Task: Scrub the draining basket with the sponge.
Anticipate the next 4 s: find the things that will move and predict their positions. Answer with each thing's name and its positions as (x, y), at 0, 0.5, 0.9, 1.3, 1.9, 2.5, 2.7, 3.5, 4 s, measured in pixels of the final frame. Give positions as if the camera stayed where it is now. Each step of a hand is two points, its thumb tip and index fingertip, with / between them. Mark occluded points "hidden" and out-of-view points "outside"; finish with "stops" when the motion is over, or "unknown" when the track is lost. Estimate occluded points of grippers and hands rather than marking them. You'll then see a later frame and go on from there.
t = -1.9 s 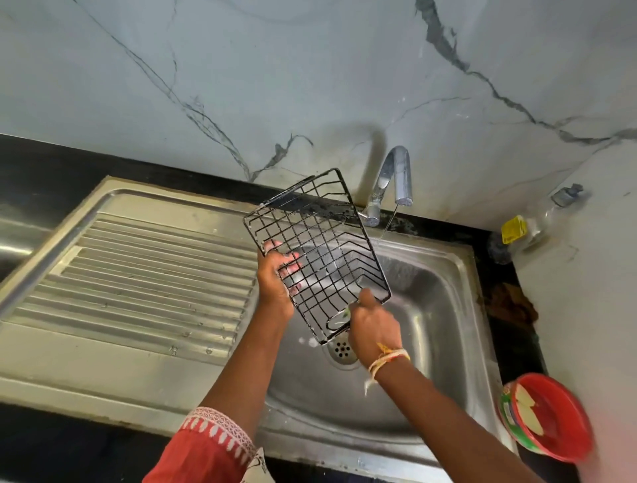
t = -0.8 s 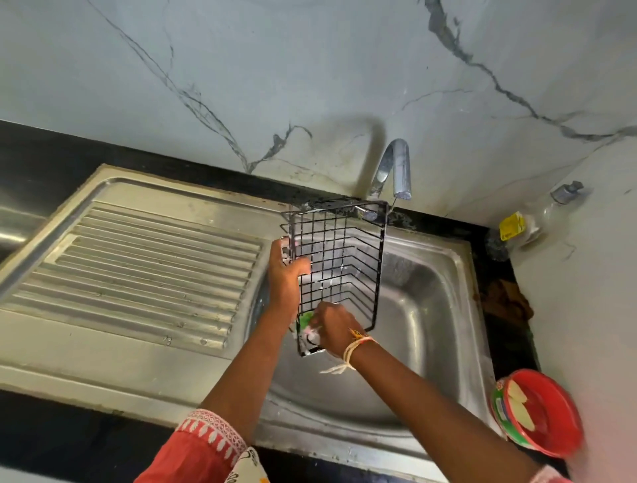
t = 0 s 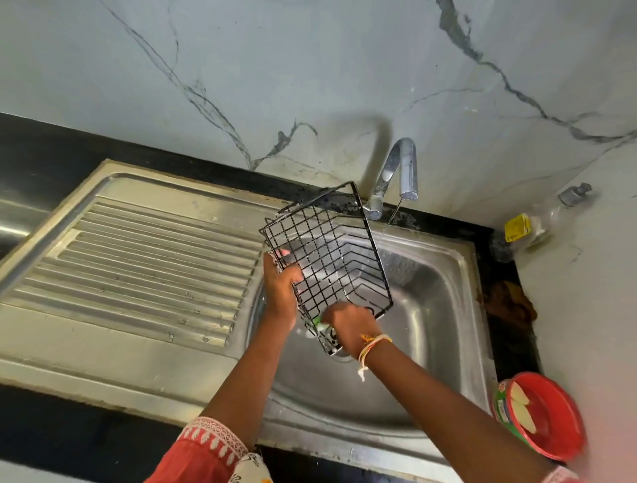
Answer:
black wire draining basket: (327, 264) (333, 261) (341, 251) (337, 253) (340, 265) (342, 278) (343, 280) (355, 273) (361, 282)
green sponge: (320, 322) (322, 322) (315, 316) (308, 331) (332, 336) (301, 307) (290, 297) hidden hidden
left hand: (309, 273)/(288, 256) (313, 263)/(291, 253) (315, 248)/(311, 241) (311, 247)/(303, 237) (312, 224)/(309, 242) (311, 282)/(302, 277) (308, 272)/(303, 276) (293, 263)/(293, 260) (312, 267)/(313, 260)
right hand: (336, 324)/(323, 314) (337, 321)/(322, 311) (334, 327)/(311, 316) (336, 342)/(308, 330) (321, 344)/(321, 330) (289, 296)/(290, 281) (281, 311)/(282, 287) (313, 328)/(287, 316) (321, 319)/(309, 310)

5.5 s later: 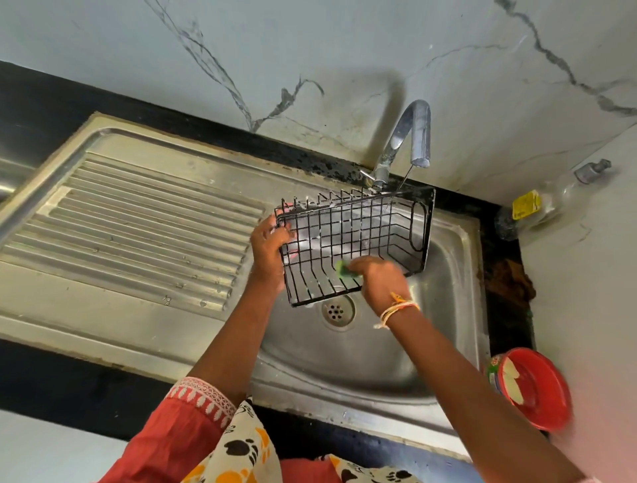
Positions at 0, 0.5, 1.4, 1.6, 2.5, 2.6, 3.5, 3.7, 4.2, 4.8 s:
black wire draining basket: (356, 244) (354, 253) (359, 243) (373, 235) (344, 239) (339, 241) (345, 255) (344, 258) (349, 262) (346, 256)
green sponge: (344, 268) (308, 297) (302, 305) (331, 271) (305, 285) (333, 274) (316, 272) (329, 289) (342, 297) (315, 279)
left hand: (291, 236)/(291, 232) (295, 243)/(299, 238) (298, 239)/(300, 236) (300, 229)/(304, 224) (290, 233)/(288, 236) (286, 235)/(282, 241) (296, 240)/(291, 245) (290, 241)/(288, 240) (300, 236)/(299, 238) (318, 227)/(293, 217)
right hand: (369, 281)/(348, 266) (346, 300)/(315, 288) (300, 297)/(293, 289) (340, 264)/(328, 253) (331, 311)/(309, 294) (358, 293)/(336, 281) (325, 291)/(308, 282) (354, 288)/(339, 280) (333, 302)/(330, 295) (313, 269)/(314, 265)

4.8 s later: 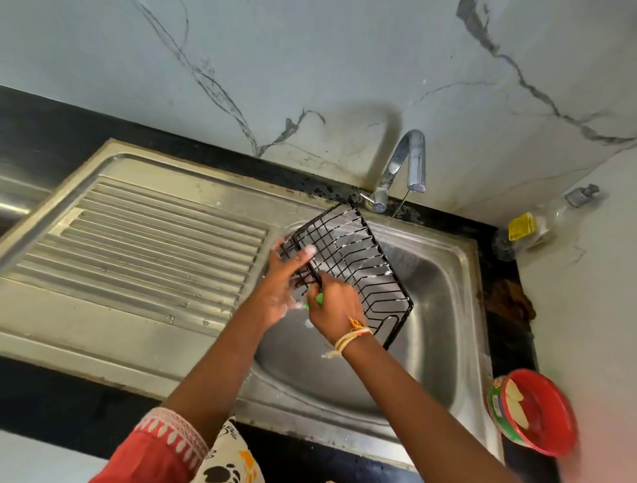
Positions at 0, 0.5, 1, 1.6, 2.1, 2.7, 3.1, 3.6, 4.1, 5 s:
black wire draining basket: (346, 276) (342, 279) (335, 262) (357, 252) (348, 248) (338, 254) (357, 299) (359, 303) (355, 303) (359, 300)
green sponge: (317, 299) (319, 292) (351, 303) (331, 321) (333, 328) (343, 332) (333, 228) (339, 342) (325, 327) (328, 254)
left hand: (320, 247)/(295, 238) (320, 248)/(300, 246) (302, 233)/(303, 228) (322, 233)/(323, 220) (311, 235)/(312, 218) (304, 244)/(306, 239) (327, 249)/(333, 254) (320, 254)/(331, 273) (320, 253)/(328, 268) (320, 257)/(328, 267)
right hand: (314, 288)/(315, 285) (305, 283)/(304, 276) (368, 313)/(355, 294) (341, 324)/(331, 315) (346, 331)/(326, 317) (368, 331)/(348, 320) (354, 259)/(336, 236) (350, 338)/(337, 330) (347, 337)/(339, 332) (339, 277)/(323, 257)

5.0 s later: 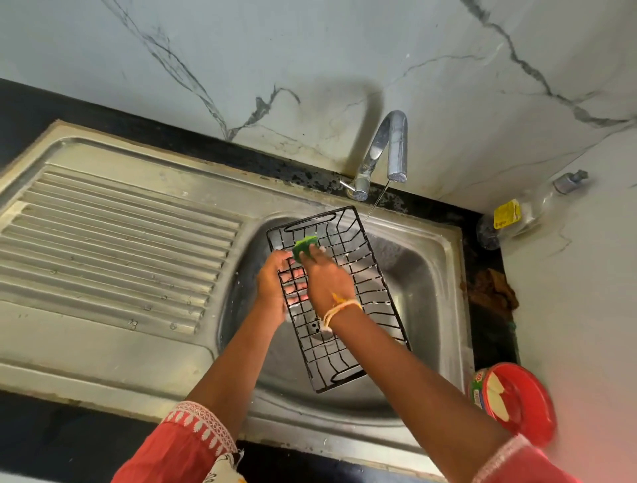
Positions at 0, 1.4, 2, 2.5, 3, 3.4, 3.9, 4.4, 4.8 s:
black wire draining basket: (338, 297) (321, 285) (319, 281) (329, 306) (335, 308) (333, 318) (346, 317) (344, 315) (349, 315)
green sponge: (306, 248) (341, 375) (345, 268) (331, 279) (374, 260) (370, 284) (358, 277) (351, 275) (384, 294)
left hand: (296, 253)/(305, 261) (269, 255)/(287, 278) (314, 245)/(321, 265) (311, 256)/(308, 281) (294, 264)/(298, 282) (316, 262)/(310, 293) (321, 265)/(313, 299) (316, 268)/(314, 301) (320, 272)/(317, 303)
right hand: (317, 272)/(301, 252) (335, 337)/(340, 345) (340, 236)/(347, 252) (332, 257)/(328, 266) (374, 267)/(386, 259) (377, 303)/(375, 280) (345, 299)/(344, 280) (365, 293)/(354, 276) (388, 298)/(388, 285)

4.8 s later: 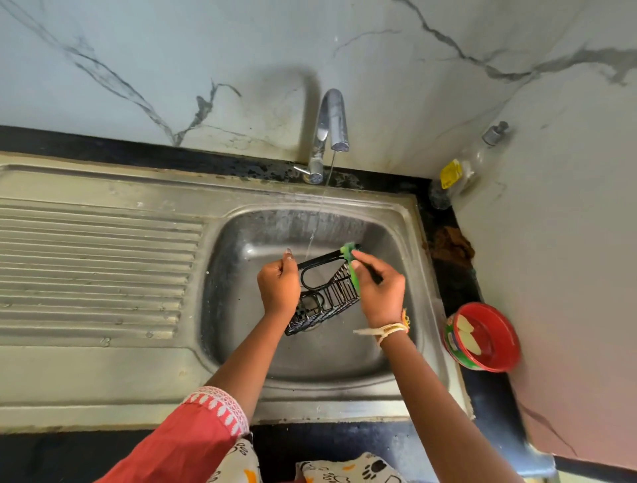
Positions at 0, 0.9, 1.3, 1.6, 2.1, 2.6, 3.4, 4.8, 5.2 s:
black wire draining basket: (322, 289) (335, 299) (334, 300) (334, 300) (332, 300) (318, 294) (326, 285) (327, 287) (324, 290)
green sponge: (350, 262) (464, 335) (461, 328) (469, 333) (406, 281) (327, 256) (306, 258) (307, 253) (328, 263)
left hand: (288, 255)/(289, 283) (291, 265)/(295, 296) (289, 266)/(295, 296) (290, 266)/(297, 296) (290, 264)/(298, 296) (283, 254)/(290, 286) (284, 252)/(290, 284) (290, 257)/(299, 281) (292, 252)/(304, 284)
right hand: (355, 265)/(353, 252) (467, 328)/(469, 327) (469, 334)/(464, 324) (468, 333)/(471, 328) (414, 283)/(406, 272) (335, 270)/(328, 250) (328, 284)/(299, 265) (328, 278)/(304, 261) (359, 272)/(332, 263)

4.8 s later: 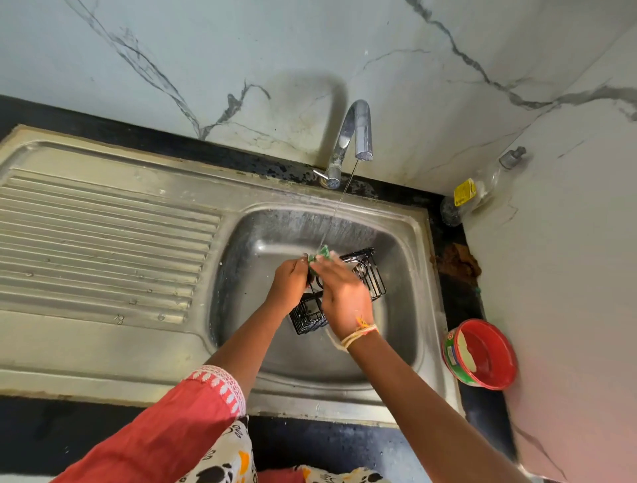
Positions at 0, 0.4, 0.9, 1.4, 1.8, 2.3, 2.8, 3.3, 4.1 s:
black wire draining basket: (335, 290) (332, 292) (332, 293) (340, 288) (340, 290) (340, 290) (340, 285) (337, 282) (308, 292)
green sponge: (320, 255) (340, 267) (369, 254) (376, 266) (376, 261) (375, 267) (334, 261) (325, 281) (334, 262)
left hand: (302, 257)/(310, 281) (305, 252)/(314, 284) (297, 252)/(302, 284) (301, 259)/(308, 290) (299, 259)/(307, 292) (301, 259)/(307, 292) (308, 256)/(325, 278) (298, 255)/(314, 281) (303, 232)/(313, 255)
right hand: (338, 281)/(316, 262) (369, 278)/(344, 266) (379, 286)/(369, 257) (388, 283)/(383, 262) (386, 281)/(374, 260) (374, 305)/(361, 276) (341, 289)/(323, 268) (332, 310)/(317, 295) (351, 265)/(333, 252)

